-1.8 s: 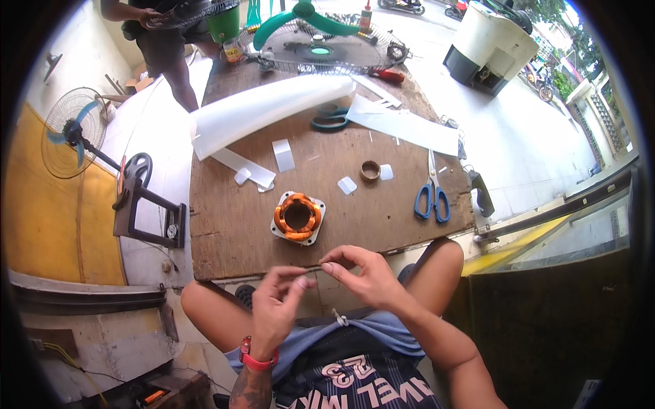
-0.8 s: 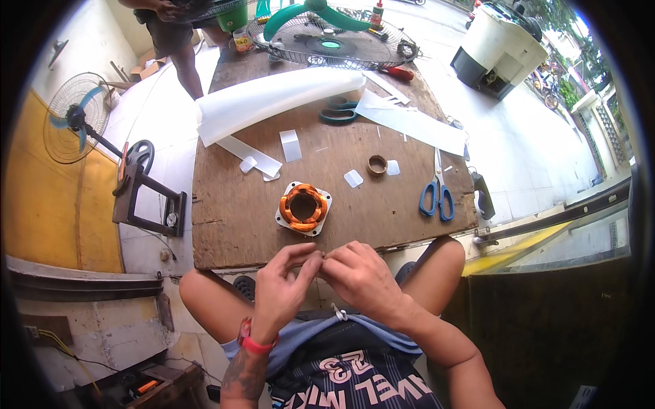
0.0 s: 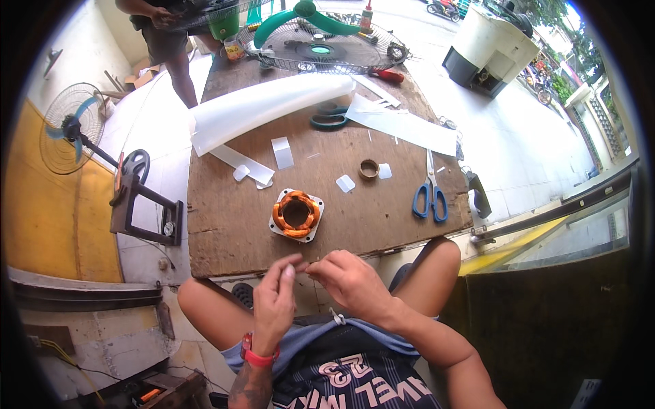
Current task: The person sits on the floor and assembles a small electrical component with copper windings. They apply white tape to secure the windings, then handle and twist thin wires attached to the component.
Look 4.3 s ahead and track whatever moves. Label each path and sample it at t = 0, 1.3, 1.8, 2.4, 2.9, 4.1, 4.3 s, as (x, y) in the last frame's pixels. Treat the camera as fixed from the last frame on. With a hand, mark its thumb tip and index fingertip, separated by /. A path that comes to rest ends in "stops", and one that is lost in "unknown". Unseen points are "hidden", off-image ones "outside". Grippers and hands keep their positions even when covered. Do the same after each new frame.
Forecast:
left hand: (302, 272)/(303, 261) (271, 258)/(260, 243) (308, 294)/(308, 281) (308, 288)/(301, 282) (289, 262)/(285, 247) (298, 256)/(305, 253) (305, 274)/(310, 270)
right hand: (316, 283)/(312, 271) (334, 241)/(331, 247) (308, 247)/(293, 258) (304, 254)/(295, 259) (320, 260)/(310, 261) (325, 255)/(323, 249) (320, 255)/(314, 254)

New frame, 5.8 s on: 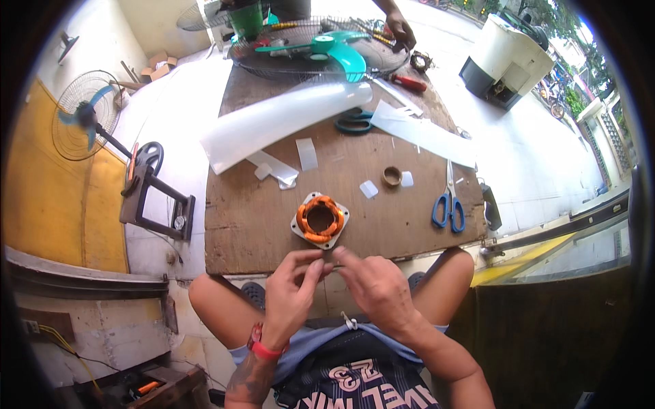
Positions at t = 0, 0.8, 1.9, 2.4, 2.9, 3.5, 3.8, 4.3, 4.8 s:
left hand: (316, 269)/(320, 260) (317, 272)/(317, 264) (324, 288)/(324, 275) (316, 263)/(296, 252) (329, 270)/(333, 266) (347, 245)/(333, 233) (337, 221)/(326, 215) (327, 203)/(311, 198) (316, 288)/(310, 275)
right hand: (344, 280)/(341, 260) (342, 280)/(339, 268) (334, 286)/(331, 272) (357, 246)/(354, 230) (334, 303)/(334, 292) (323, 246)/(307, 255) (309, 251)/(296, 262) (305, 256)/(288, 267) (305, 243)/(284, 254)

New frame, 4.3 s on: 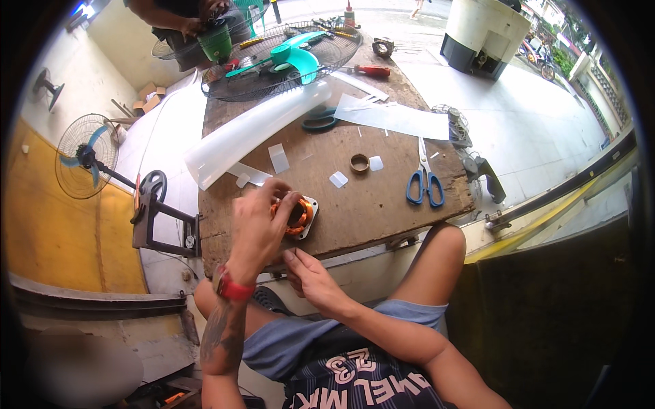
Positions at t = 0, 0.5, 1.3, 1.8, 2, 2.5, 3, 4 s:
left hand: (295, 198)/(283, 196) (292, 276)/(287, 265) (308, 243)/(313, 229) (303, 283)/(309, 277) (311, 274)/(306, 251) (310, 237)/(316, 206) (369, 301)/(347, 288) (336, 227)/(333, 190)
right hand: (286, 249)/(274, 262) (285, 238)/(267, 250) (331, 226)/(335, 221) (308, 250)/(307, 249) (305, 245)/(296, 248) (312, 245)/(307, 247) (327, 224)/(317, 249) (336, 211)/(335, 203)

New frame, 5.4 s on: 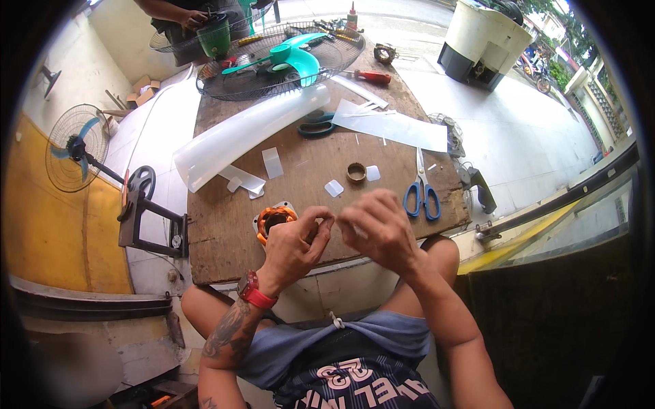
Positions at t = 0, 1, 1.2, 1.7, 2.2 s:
motor stator with copper windings: (276, 224) (279, 225) (270, 232) (292, 219) (294, 219)
left hand: (326, 223)/(325, 216) (279, 215)/(282, 191) (234, 222)/(275, 199) (264, 211)/(257, 191) (285, 207)/(287, 195)
right hand: (346, 224)/(346, 217) (350, 234)/(356, 204) (261, 264)/(251, 223) (301, 187)/(304, 166) (300, 228)/(297, 214)

